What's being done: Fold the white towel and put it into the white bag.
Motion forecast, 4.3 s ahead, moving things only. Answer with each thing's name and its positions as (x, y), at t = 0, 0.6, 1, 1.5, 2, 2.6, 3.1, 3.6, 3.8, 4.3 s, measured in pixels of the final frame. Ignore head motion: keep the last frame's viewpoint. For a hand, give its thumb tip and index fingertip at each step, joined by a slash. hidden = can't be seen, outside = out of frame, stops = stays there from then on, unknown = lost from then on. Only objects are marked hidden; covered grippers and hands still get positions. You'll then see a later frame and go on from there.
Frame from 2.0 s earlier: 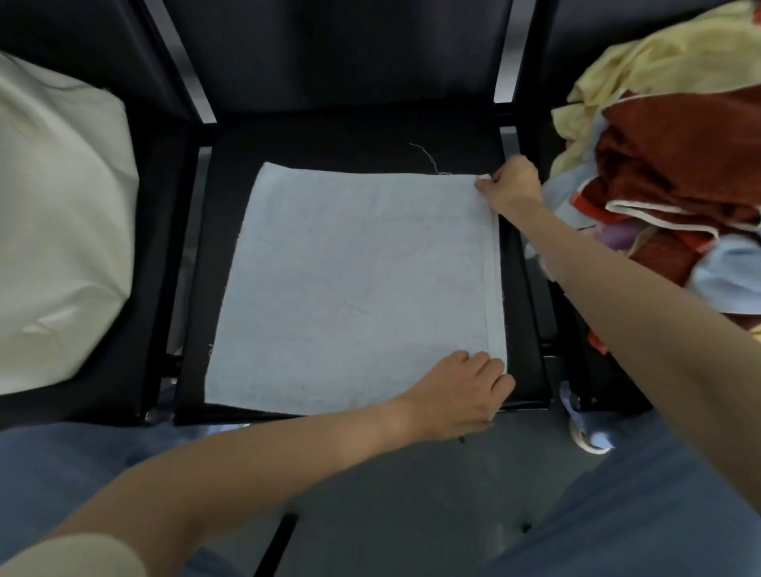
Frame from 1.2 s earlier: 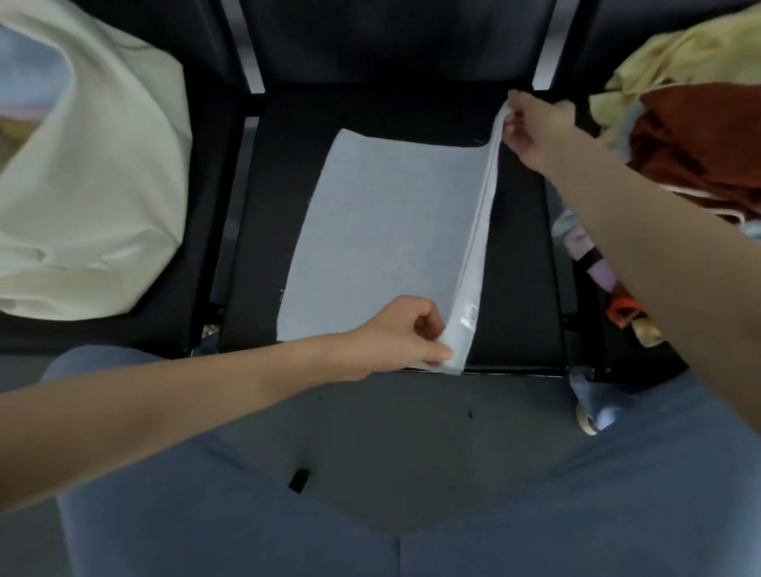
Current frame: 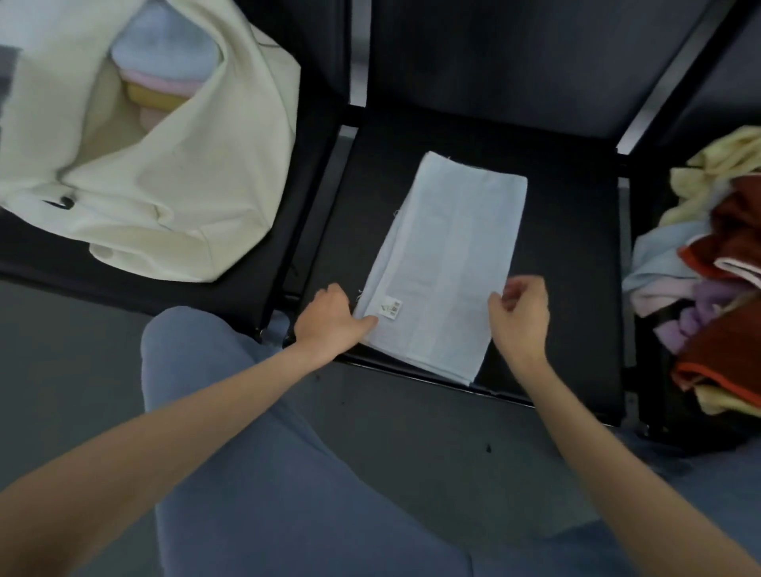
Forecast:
pale blue-white towel: (446, 268) (464, 297) (468, 299) (456, 290) (463, 302) (467, 317) (457, 312) (254, 182) (130, 75) (119, 16)
left hand: (376, 318)/(345, 305) (397, 357)/(387, 356) (403, 306)/(413, 308) (411, 332)/(415, 307) (406, 344)/(403, 342) (427, 294)/(403, 257) (429, 307)/(410, 314) (188, 155)/(171, 147) (65, 71)/(28, 41) (74, 30)/outside
right hand: (495, 296)/(507, 286) (508, 379)/(518, 365) (520, 342)/(512, 331) (488, 361)/(488, 309) (511, 357)/(508, 350) (518, 308)/(531, 295) (502, 297)/(519, 301) (313, 176)/(320, 173) (204, 78)/(214, 65) outside

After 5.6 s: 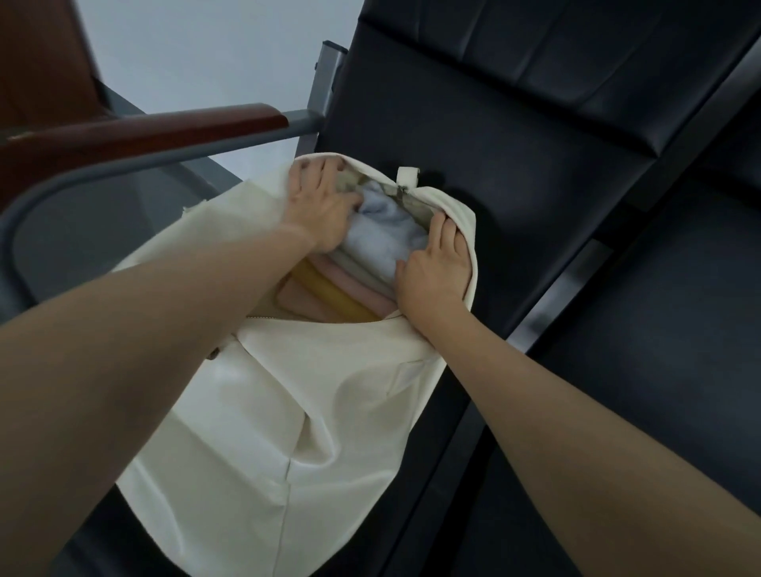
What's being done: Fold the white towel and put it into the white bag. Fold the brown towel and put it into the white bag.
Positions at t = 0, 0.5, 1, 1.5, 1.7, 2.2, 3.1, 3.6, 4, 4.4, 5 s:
left hand: (351, 208)/(355, 205) (339, 221)/(349, 193) (331, 273)/(334, 252) outside outside outside unknown
right hand: (402, 256)/(422, 248) (413, 272)/(425, 254) (495, 355)/(479, 336) outside outside unknown

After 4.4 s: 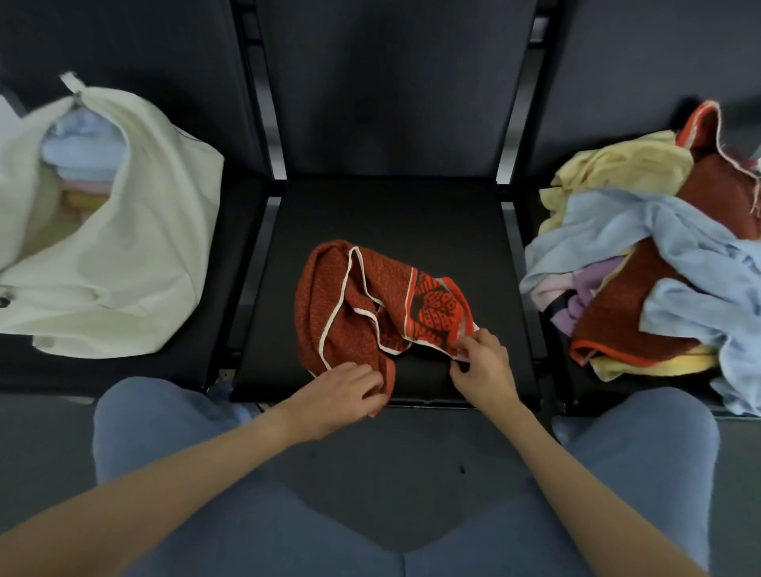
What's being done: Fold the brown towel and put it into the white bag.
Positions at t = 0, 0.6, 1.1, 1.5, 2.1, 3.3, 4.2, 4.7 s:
brown towel with white trim: (375, 309) (377, 309) (376, 308) (375, 306) (380, 318) (402, 238) (406, 153) (384, 292)
left hand: (357, 409)/(373, 403) (346, 400)/(374, 397) (397, 379)/(399, 367) (403, 373)/(388, 354) (364, 263)/(353, 261) outside/(154, 0) (198, 91)/(230, 99) (263, 362)/(269, 365)
right hand: (459, 367)/(456, 349) (466, 363)/(466, 357) (442, 363)/(427, 355) (411, 387)/(410, 365) (427, 371)/(425, 365) (638, 191)/(632, 183) (570, 169)/(576, 153) (477, 362)/(472, 351)

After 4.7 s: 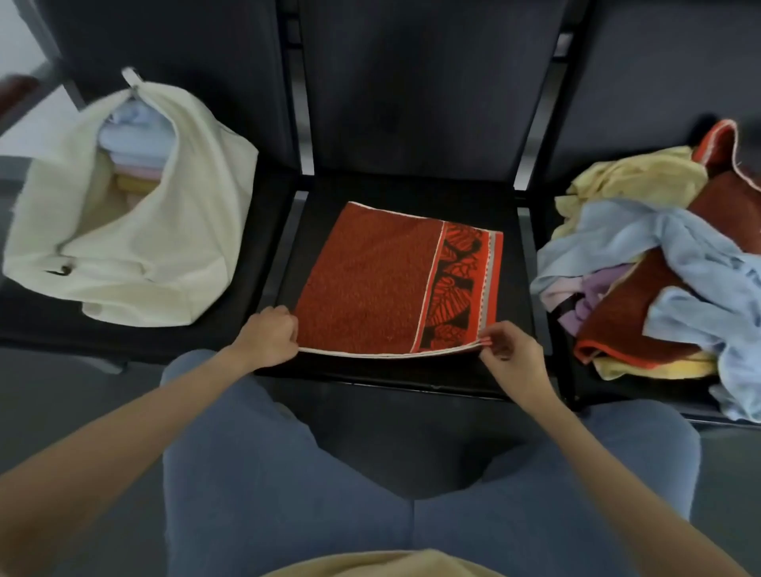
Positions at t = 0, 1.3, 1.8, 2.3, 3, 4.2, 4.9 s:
brown towel with white trim: (402, 283) (386, 292) (394, 295) (410, 296) (391, 310) (407, 325) (407, 304)
left hand: (287, 340)/(293, 344) (433, 356)/(423, 366) (439, 375)/(421, 389) (426, 364)/(429, 372) (327, 366)/(331, 373) (352, 368)/(365, 363) (384, 316)/(380, 295)
right hand: (484, 353)/(481, 341) (490, 241)/(500, 260) (502, 265)/(512, 263) (481, 202)/(489, 208) (375, 222)/(382, 232) (445, 388)/(438, 382) (446, 317)/(446, 327)

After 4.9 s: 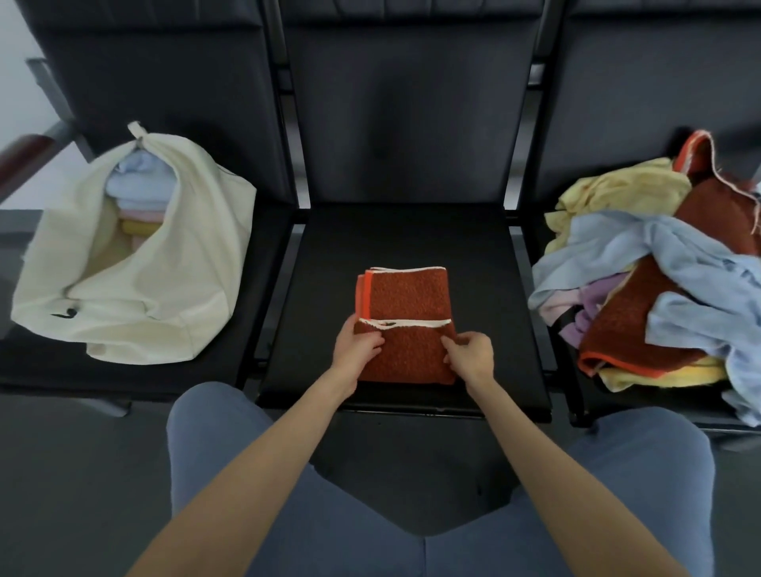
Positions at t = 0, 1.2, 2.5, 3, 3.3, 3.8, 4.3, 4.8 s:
brown towel with white trim: (404, 325) (410, 349) (154, 260) (76, 191) (147, 241) (155, 252) (151, 246) (151, 246)
left hand: (382, 338)/(377, 318) (374, 328)/(373, 317) (116, 278)/(104, 262) (40, 189)/(32, 187) (113, 236)/(105, 235) (133, 250)/(120, 255) (150, 209)/(140, 199) (386, 224)/(379, 208)
right hand: (444, 335)/(445, 345) (442, 351)/(454, 333) (196, 263)/(203, 243) (132, 209)/(145, 195) (186, 243)/(199, 232) (175, 261)/(183, 258) (217, 210)/(210, 198) (497, 266)/(494, 244)

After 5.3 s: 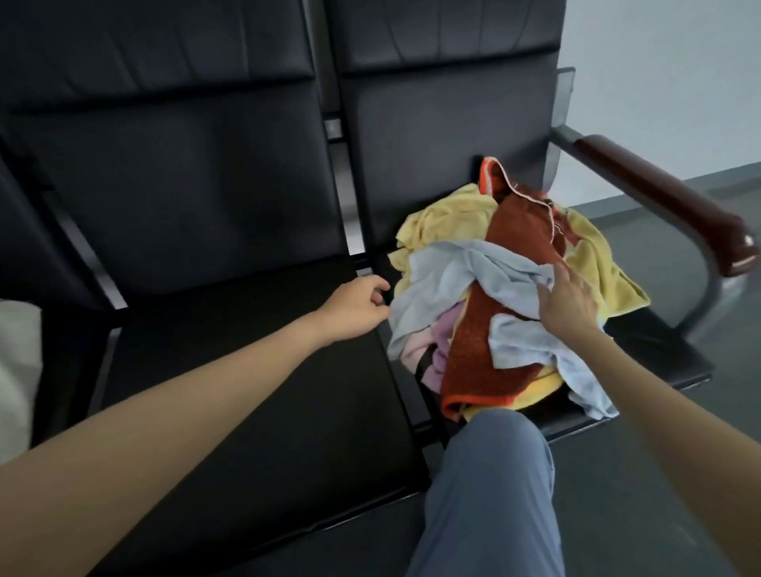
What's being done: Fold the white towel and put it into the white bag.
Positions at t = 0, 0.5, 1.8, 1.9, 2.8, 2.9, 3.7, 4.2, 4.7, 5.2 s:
pale blue-white towel: (511, 292) (533, 298) (302, 399) (287, 405) (242, 410) (241, 412) (254, 424) (215, 470) (203, 468) (219, 478)
left hand: (392, 307)/(390, 284) (444, 305)/(443, 290) (158, 364)/(164, 357) (141, 399)/(153, 393) (169, 355)/(148, 354) (177, 362)/(159, 358) (206, 384)/(209, 390) (240, 420)/(248, 407) (244, 420)/(224, 415) (131, 480)/(140, 476)
right hand: (541, 285)/(557, 265) (570, 269)/(568, 277) (398, 373)/(393, 366) (380, 386)/(377, 383) (267, 456)/(266, 436) (261, 480)/(271, 445) (273, 494)/(281, 492) (259, 428)/(254, 423) (264, 414)/(259, 406) (303, 353)/(302, 344)

